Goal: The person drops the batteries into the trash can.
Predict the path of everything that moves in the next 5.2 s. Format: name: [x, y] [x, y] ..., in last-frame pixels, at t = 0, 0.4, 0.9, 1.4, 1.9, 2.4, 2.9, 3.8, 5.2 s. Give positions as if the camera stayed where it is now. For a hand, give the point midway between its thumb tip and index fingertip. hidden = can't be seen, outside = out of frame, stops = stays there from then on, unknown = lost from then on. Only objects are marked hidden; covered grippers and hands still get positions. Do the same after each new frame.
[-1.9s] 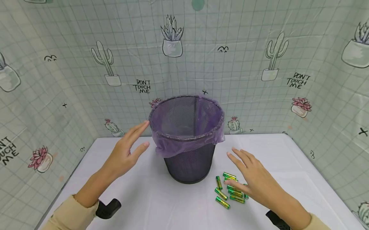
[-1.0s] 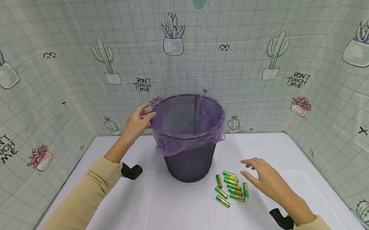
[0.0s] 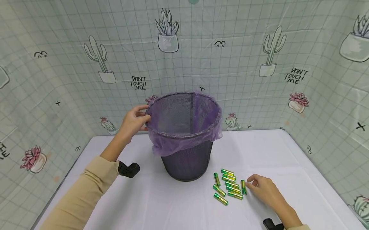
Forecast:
black mesh trash can with purple liner: [184, 137] [185, 139] [186, 142] [186, 147] stops
green and gold battery: [243, 187] [243, 187] [243, 188] [242, 189] [244, 188] [242, 177] [237, 163] [216, 140] [212, 140]
left hand: [151, 112] [151, 114] [150, 118] [150, 123] stops
right hand: [246, 182] [245, 181] [247, 183] [243, 184] [243, 182] [244, 173] [239, 160] [221, 138] [214, 141]

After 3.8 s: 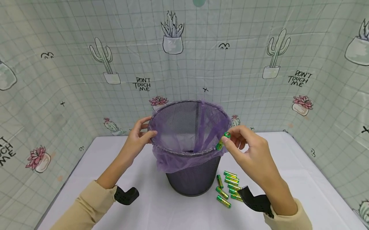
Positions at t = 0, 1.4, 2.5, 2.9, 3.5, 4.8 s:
right hand: [226, 139] [219, 143] [234, 140] [240, 150] [243, 166] [244, 191]

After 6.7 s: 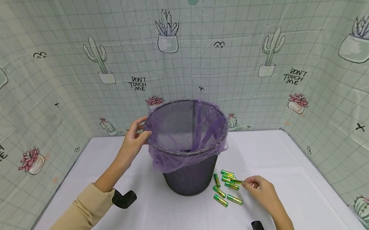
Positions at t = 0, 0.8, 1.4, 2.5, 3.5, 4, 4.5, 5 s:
green and gold battery: [237, 181] [236, 151] [229, 135] [210, 142] hidden hidden hidden hidden
right hand: [244, 181] [245, 154] [237, 133] [212, 141] [220, 141] [238, 157] [240, 169] [239, 179]

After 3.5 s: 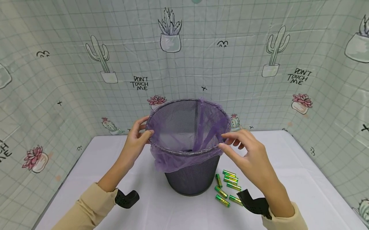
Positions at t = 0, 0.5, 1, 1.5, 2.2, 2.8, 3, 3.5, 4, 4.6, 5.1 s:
green and gold battery: [234, 187] [234, 187] [234, 187] [234, 187] [234, 187] [232, 187] [233, 186] [234, 180] [235, 172] [228, 154] [223, 147]
right hand: [222, 142] [241, 157] [243, 170] [242, 179] [241, 189] [239, 188] [239, 186] [239, 178] [238, 168] [234, 148] [226, 137]

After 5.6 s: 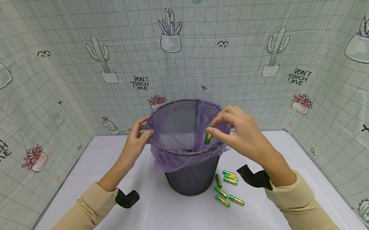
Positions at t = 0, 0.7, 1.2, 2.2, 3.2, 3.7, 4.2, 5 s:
right hand: [212, 131] [211, 131] [225, 138] [240, 180] [245, 200] stops

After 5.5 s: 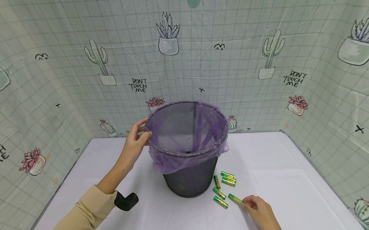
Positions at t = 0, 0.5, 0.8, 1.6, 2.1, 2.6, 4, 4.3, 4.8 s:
green and gold battery: [236, 199] [239, 190] [239, 183] [235, 156] [229, 144] [220, 140] [207, 146] hidden hidden
right hand: [243, 201] [246, 191] [245, 183] [242, 155] [237, 141] [227, 135] [210, 146] [210, 147] [218, 146]

